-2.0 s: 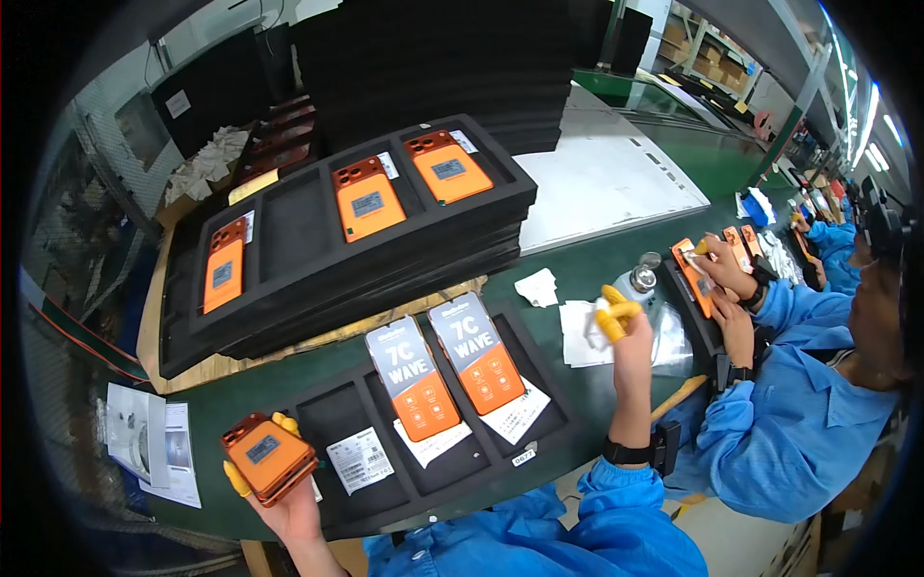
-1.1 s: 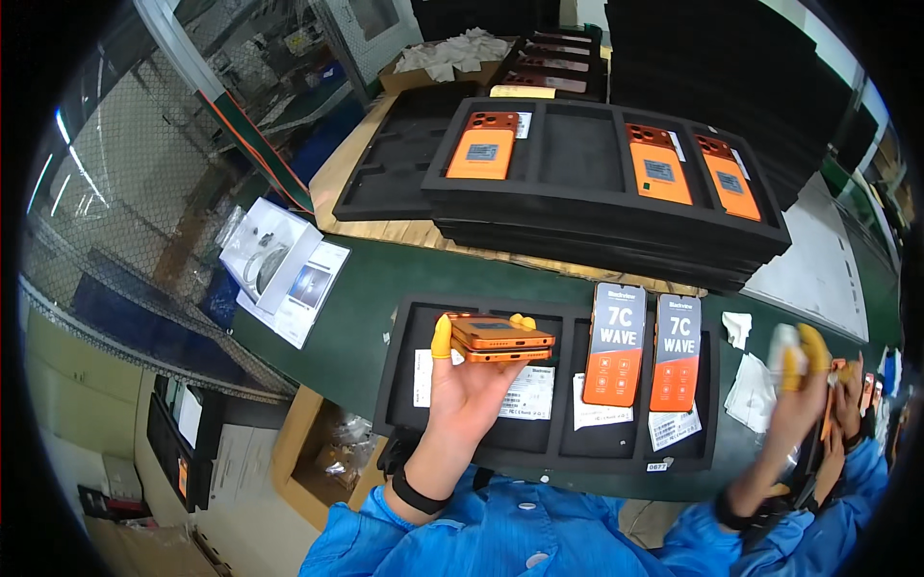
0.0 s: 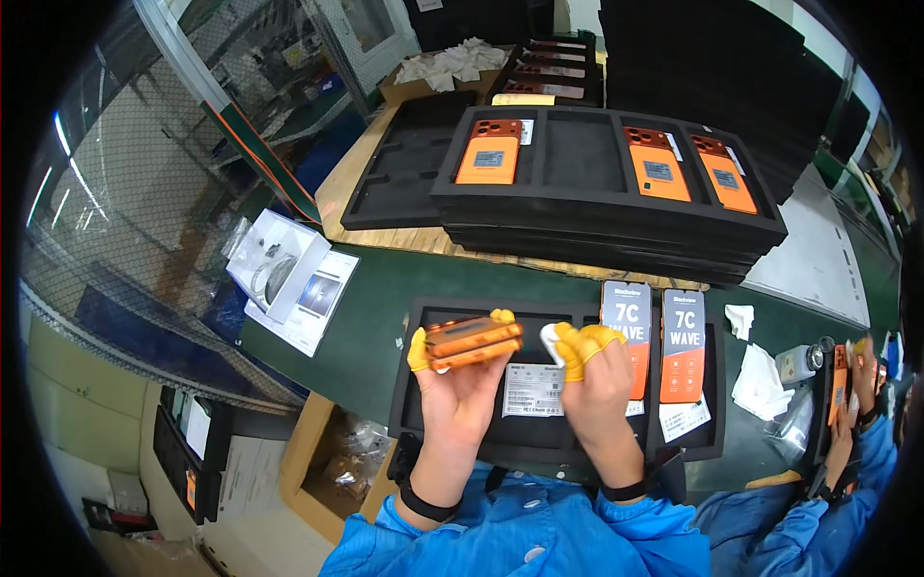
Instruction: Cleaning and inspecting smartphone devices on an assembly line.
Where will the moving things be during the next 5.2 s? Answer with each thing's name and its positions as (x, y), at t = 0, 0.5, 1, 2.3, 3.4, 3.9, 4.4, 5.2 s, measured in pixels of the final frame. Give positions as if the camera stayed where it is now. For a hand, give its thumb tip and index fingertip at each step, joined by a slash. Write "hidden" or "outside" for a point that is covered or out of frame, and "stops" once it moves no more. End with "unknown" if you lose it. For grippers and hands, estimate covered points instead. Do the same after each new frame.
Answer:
orange smartphone: (474, 351) (465, 338) (448, 340) (456, 346) (524, 386) (518, 406) (530, 438) (471, 365)
orange smartphone: (471, 335) (469, 325) (448, 321) (474, 333) (541, 381) (530, 399) (544, 432) (468, 343)
white wiping cloth: (552, 342) (441, 353) (570, 334) (595, 345) (538, 436) (572, 420) (561, 439) (589, 397)
left hand: (413, 334)/(455, 315) (405, 334)/(457, 316) (388, 332)/(426, 308) (455, 330)/(470, 303) (541, 414)/(515, 332) (526, 446)/(553, 438) (524, 476)/(549, 467) (405, 343)/(469, 311)
right hand: (564, 355)/(567, 333) (470, 379)/(455, 347) (574, 335)/(580, 317) (598, 349)/(603, 334) (558, 446)/(539, 430) (576, 405)/(568, 392) (559, 437)/(554, 421) (593, 390)/(598, 370)

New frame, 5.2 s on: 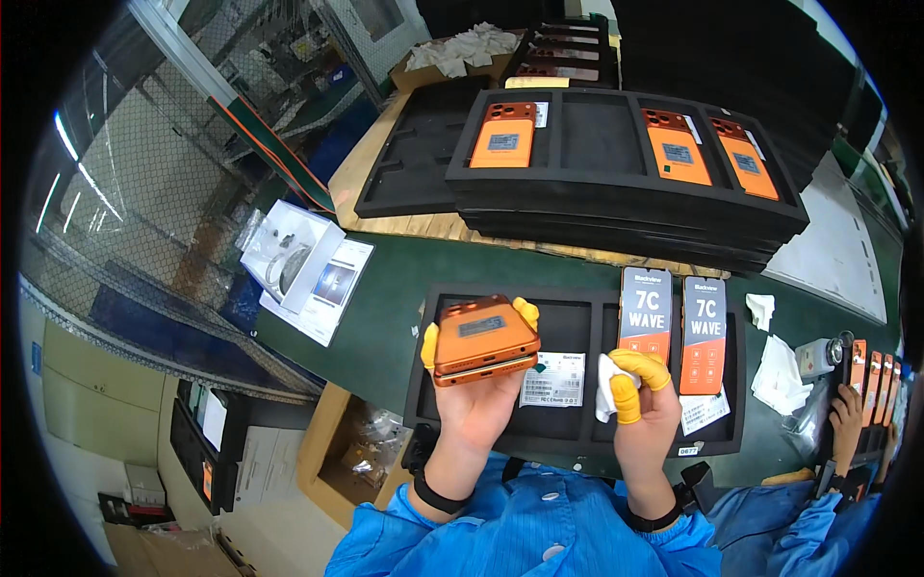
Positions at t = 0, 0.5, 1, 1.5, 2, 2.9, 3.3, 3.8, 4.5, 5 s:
orange smartphone: (485, 353) (471, 367) (510, 362) (447, 304) (475, 314) (441, 320) stops
orange smartphone: (482, 330) (462, 345) (524, 357) (570, 314) (548, 322) (512, 334) stops
white wiping cloth: (606, 387) (682, 337) (764, 372) (764, 372) (764, 372) (764, 372) (760, 356) (639, 343) (736, 312) (645, 378)
black foam tray: (582, 369) (582, 369) (582, 369) (582, 369) (582, 369) (557, 381) (547, 393) stops
left hand: (418, 331)/(483, 297) (407, 340)/(467, 307) (544, 400)/(501, 317) (421, 284)/(451, 286) (455, 300)/(456, 286) (387, 356)/(375, 333) (591, 440)/(608, 427) (628, 470)/(638, 460) (631, 464)/(652, 438) (634, 465)/(641, 455)
right hand: (611, 379)/(616, 358) (692, 349)/(706, 325) (531, 449)/(558, 362) (578, 337)/(592, 298) (557, 354)/(582, 306) (709, 416)/(720, 395) (762, 371)/(763, 361) (652, 371)/(648, 342) (741, 326)/(747, 306) (667, 394)/(651, 378)

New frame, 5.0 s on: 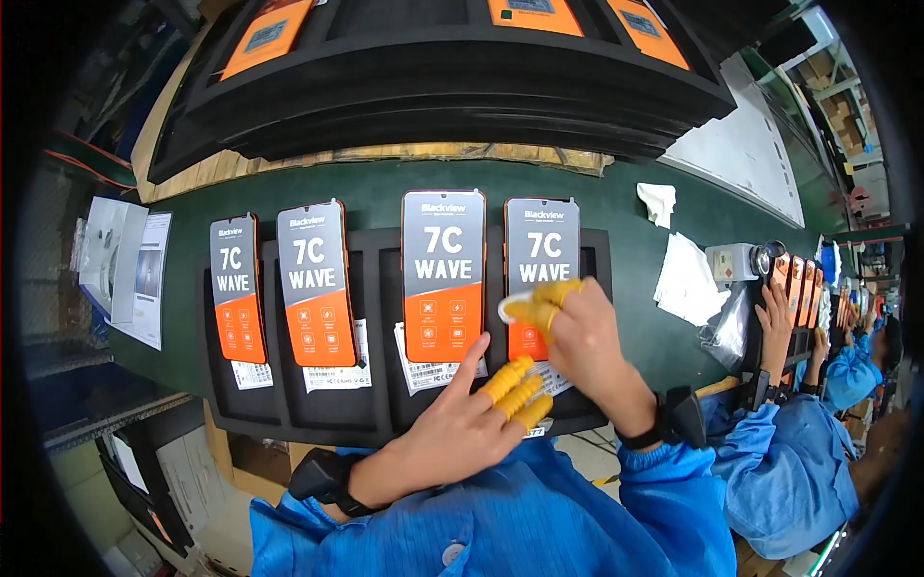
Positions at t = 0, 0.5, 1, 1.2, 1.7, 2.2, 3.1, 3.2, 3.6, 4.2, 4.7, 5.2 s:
white wiping cloth: (513, 307) (560, 277) (458, 317) (481, 221) (412, 241) (472, 323) (334, 211) (320, 197) (335, 235) (339, 218) (356, 219) (313, 312)
left hand: (520, 420)/(527, 405) (422, 394)/(435, 379) (446, 403)/(449, 381) (449, 406)/(453, 383) (446, 405)/(450, 391) (293, 388)/(288, 375) (367, 409)/(363, 387) (368, 408)/(366, 383) (367, 405)/(362, 377) (369, 405)/(365, 377) (361, 407)/(360, 376) (366, 416)/(366, 391)
right hand: (547, 321)/(521, 306) (578, 289)/(569, 270) (496, 336)/(475, 315) (513, 257)/(500, 236) (452, 257)/(421, 242) (497, 333)/(478, 320) (370, 235)/(345, 211) (361, 208)/(340, 187) (374, 260)/(347, 241) (367, 233)/(346, 225) (386, 270)/(357, 248) (354, 333)/(327, 326)

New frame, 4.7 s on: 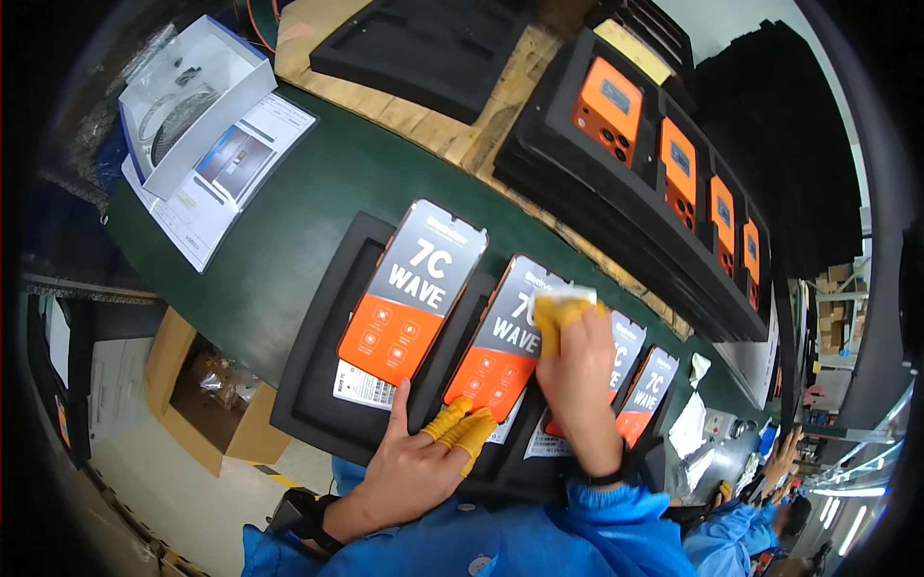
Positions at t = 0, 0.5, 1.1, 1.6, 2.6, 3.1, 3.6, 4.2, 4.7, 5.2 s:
white wiping cloth: (563, 297) (468, 350) (462, 364) (558, 287) (569, 258) (551, 404) (508, 435) (488, 454) (538, 426) (635, 466)
left hand: (464, 451)/(477, 424) (452, 457)/(462, 434) (410, 441)/(417, 436) (465, 433)/(483, 405) (456, 423)/(466, 385) (461, 423)/(459, 391) (487, 435)/(485, 411) (473, 445)/(467, 417) (524, 474)/(540, 455) (533, 479)/(534, 447)
right hand: (551, 346)/(549, 321) (489, 384)/(477, 370) (475, 403)/(467, 397) (564, 305)/(566, 295) (579, 277)/(585, 265) (589, 397)/(565, 365) (573, 398)/(529, 394) (510, 462)/(505, 440) (568, 435)/(550, 405) (636, 470)/(651, 455)

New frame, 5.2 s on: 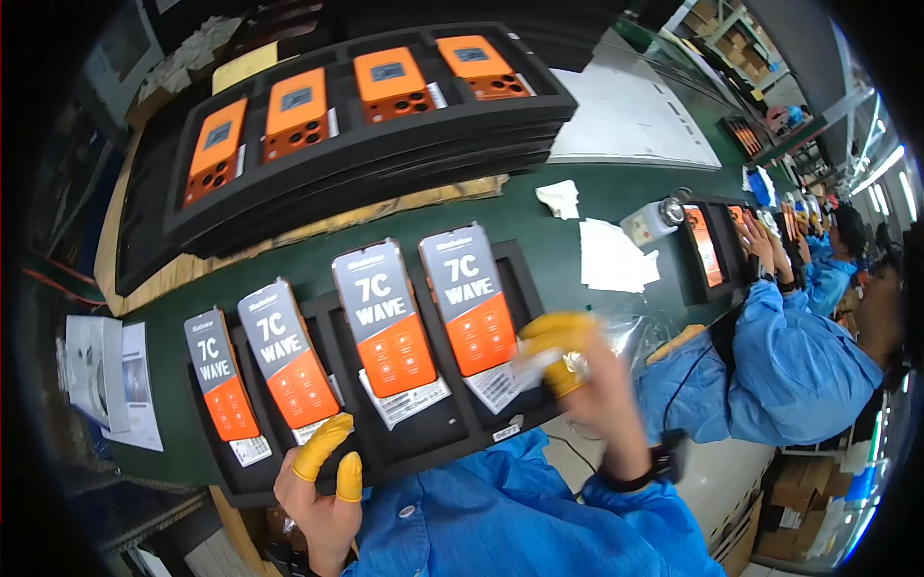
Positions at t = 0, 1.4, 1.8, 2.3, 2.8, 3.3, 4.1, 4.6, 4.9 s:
white wiping cloth: (528, 366) (365, 379) (236, 366) (224, 313) (234, 332) (201, 307) (247, 433) (236, 323) (266, 425)
left hand: (363, 454)/(335, 427) (251, 508)/(250, 502) (272, 475)/(262, 460) (304, 456)/(287, 439) (296, 452)/(282, 433) (295, 457)/(277, 437) (245, 490)/(235, 484) (271, 449)/(245, 418) (260, 450)/(237, 422)
right hand: (545, 366)/(530, 345) (359, 373)/(362, 347) (254, 371)/(232, 358) (241, 319)/(232, 310) (251, 336)/(240, 328) (219, 313)/(210, 304) (272, 433)/(259, 433) (255, 313)/(240, 314) (289, 420)/(272, 424)

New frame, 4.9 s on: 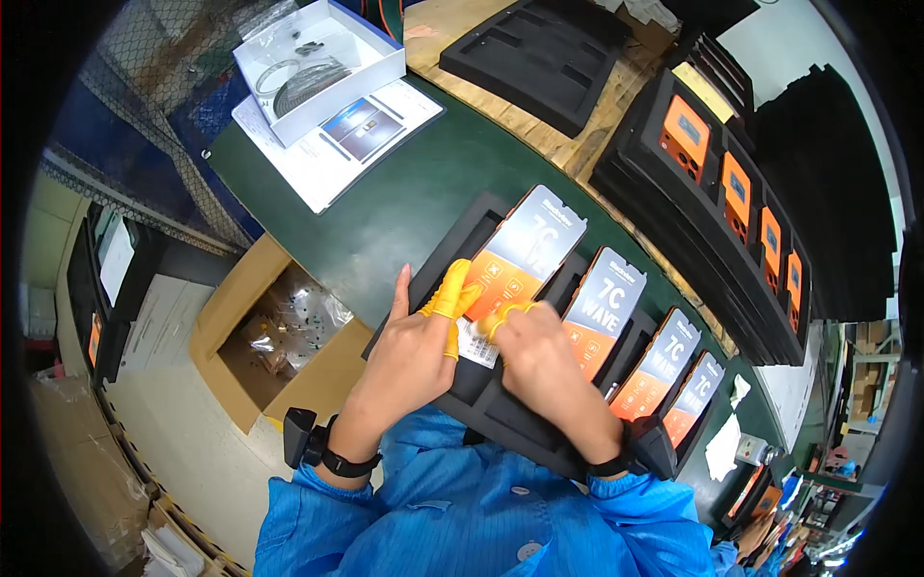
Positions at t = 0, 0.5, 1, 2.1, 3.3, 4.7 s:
orange smartphone: (596, 314) (596, 314) (596, 314) (596, 314) (596, 314) (562, 285)
orange smartphone: (657, 366) (657, 366) (657, 366) (657, 366) (628, 339) (624, 357)
orange smartphone: (692, 400) (692, 400) (692, 400) (692, 400) (704, 421) (687, 400)
white wiping cloth: (484, 330) (551, 222) (441, 336) (702, 446) (718, 443) (718, 443)
left hand: (442, 337)/(452, 296) (438, 341)/(436, 338) (399, 328)/(387, 248) (614, 382)/(646, 341) (602, 375)/(630, 284) (554, 335)/(576, 264)
right hand: (509, 349)/(495, 337) (564, 248)/(564, 233) (462, 361)/(449, 341) (691, 467)/(709, 457) (697, 441)/(723, 418) (676, 442)/(687, 428)

